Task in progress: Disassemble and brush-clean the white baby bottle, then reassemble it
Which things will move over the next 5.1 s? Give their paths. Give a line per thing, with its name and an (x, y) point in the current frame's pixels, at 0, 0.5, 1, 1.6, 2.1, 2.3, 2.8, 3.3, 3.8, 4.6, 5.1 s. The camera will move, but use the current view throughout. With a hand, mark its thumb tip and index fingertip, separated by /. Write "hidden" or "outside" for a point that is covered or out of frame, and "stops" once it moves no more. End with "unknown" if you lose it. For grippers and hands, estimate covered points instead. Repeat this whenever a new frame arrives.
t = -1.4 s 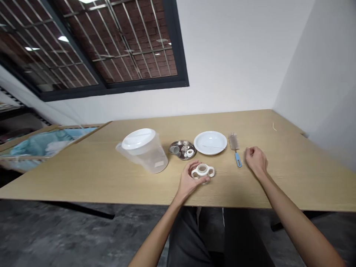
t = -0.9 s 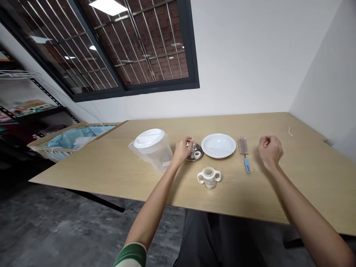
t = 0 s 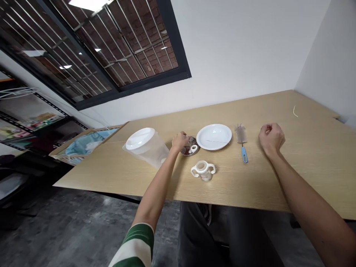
clear cylindrical bottle insert: hidden hidden (179, 142) (191, 151) (205, 163) (203, 165) (197, 166) (204, 167) (201, 164) stops
left hand: (190, 137)/(186, 136) (193, 139)/(191, 138) (182, 141)/(176, 138) (193, 155)/(186, 152) (206, 167)/(204, 159) (206, 168)/(206, 158) (198, 169)/(201, 161) (204, 171)/(205, 167) (202, 172)/(199, 155) (186, 143)/(185, 144) (190, 146)/(190, 147)
right hand: (266, 127)/(265, 127) (268, 126)/(267, 126) (267, 126)/(265, 126) (264, 127)/(264, 127) (261, 128)/(261, 128) (261, 128)/(260, 128) (261, 129)/(260, 128) (258, 130)/(257, 130) (255, 132)/(255, 133) (252, 132)/(252, 133) (251, 132)/(252, 133)

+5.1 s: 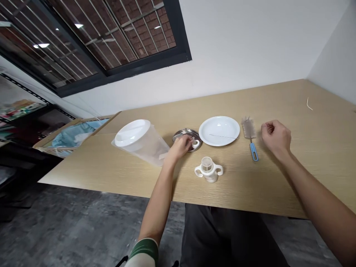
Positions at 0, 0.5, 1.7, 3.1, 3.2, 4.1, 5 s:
white screw collar ring: (196, 143) (196, 142) (212, 127) (213, 129) (214, 129) (212, 135) (211, 134)
clear silicone nipple: hidden hidden (225, 124) (218, 130) (219, 130) (214, 135) (214, 134)
left hand: (192, 141)/(192, 142) (197, 146)/(197, 143) (215, 134)/(204, 114) (208, 133)/(213, 126) (210, 133)/(213, 125) (209, 139)/(211, 130) (208, 138)/(212, 130)
right hand: (264, 126)/(264, 128) (262, 127)/(262, 130) (221, 124)/(224, 117) (218, 133)/(216, 126) (217, 132)/(218, 125) (212, 136)/(215, 132) (211, 138)/(213, 131)

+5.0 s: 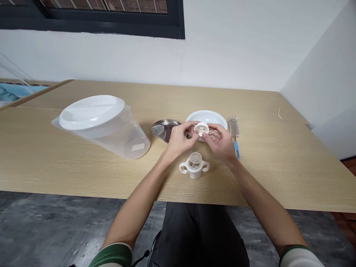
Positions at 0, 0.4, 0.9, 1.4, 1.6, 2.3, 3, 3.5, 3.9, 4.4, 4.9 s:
baby bottle with white handles: (195, 169) (195, 169) (195, 169) (195, 169) (195, 169) (196, 167) (198, 164) (199, 161) (199, 164) (196, 163) (195, 164)
white screw collar ring: (201, 130) (202, 131) (203, 132) (202, 130) (206, 132) (195, 158) (191, 165) (191, 165) (193, 166) (191, 167) (194, 162)
clear silicone nipple: (201, 130) (202, 131) (203, 132) (202, 128) (206, 130) (195, 154) (193, 161) hidden hidden hidden hidden
left hand: (197, 133)/(202, 125) (197, 134)/(201, 127) (198, 135)/(203, 127) (200, 131)/(202, 124) (205, 135)/(206, 126) (206, 180)/(194, 146) (206, 170)/(195, 148) (207, 169)/(193, 144) (204, 170)/(192, 145) (206, 172)/(191, 146) (204, 172)/(192, 148)
right hand: (203, 134)/(205, 126) (202, 135)/(205, 127) (204, 134)/(206, 128) (216, 122)/(208, 128) (212, 124)/(203, 128) (197, 165)/(187, 149) (195, 174)/(182, 165) (194, 176)/(187, 161) (182, 168)/(206, 169) (195, 174)/(192, 159) (192, 170)/(198, 155)

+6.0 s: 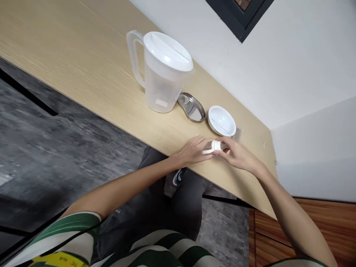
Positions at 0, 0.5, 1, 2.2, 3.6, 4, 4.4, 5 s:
white screw collar ring: (216, 146) (217, 151) (216, 151) (211, 137) stops
clear plastic bottle cap: hidden hidden hidden hidden hidden hidden (214, 108) (208, 134)
left hand: (213, 154)/(214, 142) (210, 157)/(214, 140) (210, 156)/(214, 139) (214, 145)/(206, 129) (195, 107)/(193, 104) (186, 105)/(185, 101) (221, 112)/(216, 99) (214, 141)/(213, 131)
right hand: (214, 151)/(214, 144) (217, 156)/(213, 146) (215, 143)/(219, 156) (234, 121)/(231, 125) (252, 142)/(248, 142) (251, 141)/(246, 141) (250, 141)/(246, 141) (247, 140)/(243, 141)

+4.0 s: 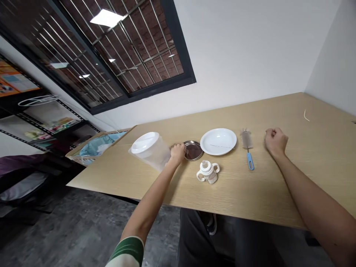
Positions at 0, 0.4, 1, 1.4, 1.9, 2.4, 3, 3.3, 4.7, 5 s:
baby bottle with white handles: (209, 174) (209, 174) (209, 174) (209, 174) (209, 174) (208, 174) (207, 172) (206, 171) (215, 165) (215, 165)
white screw collar ring: (206, 167) (206, 167) (206, 167) (206, 167) (206, 167) (206, 167) (206, 164) (206, 164) (213, 159) (213, 159)
clear silicone nipple: (205, 164) (205, 164) (205, 164) (205, 164) (205, 164) (205, 163) (206, 161) (206, 161) (212, 155) (212, 155)
clear plastic bottle cap: hidden (192, 142) (204, 165) (205, 164) (205, 165) (204, 163) (207, 161) (206, 161) (212, 155) (212, 155)
left hand: (185, 151)/(183, 148) (191, 145)/(187, 136) (206, 170)/(205, 160) (206, 170)/(206, 162) (208, 172)/(207, 162) (206, 171)/(206, 162) (204, 170)/(208, 160) (205, 175)/(202, 154) (188, 138)/(195, 140) (195, 141)/(198, 148)
right hand: (269, 130)/(266, 133) (269, 130)/(267, 133) (265, 132)/(263, 136) (262, 134)/(260, 137) (263, 134)/(261, 137) (200, 170)/(199, 159) (201, 163)/(205, 158) (200, 165)/(207, 152) (277, 132)/(275, 136) (270, 133)/(268, 136)

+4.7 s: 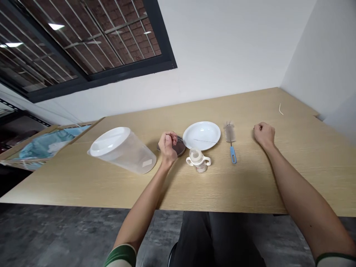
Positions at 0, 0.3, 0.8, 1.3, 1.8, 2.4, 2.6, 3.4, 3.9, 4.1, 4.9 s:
left hand: (167, 136)/(175, 137) (176, 138)/(179, 145) (183, 145)/(185, 152) (184, 147)/(187, 153) stops
right hand: (257, 127)/(255, 130) (251, 127)/(249, 130) (242, 133)/(243, 136) stops

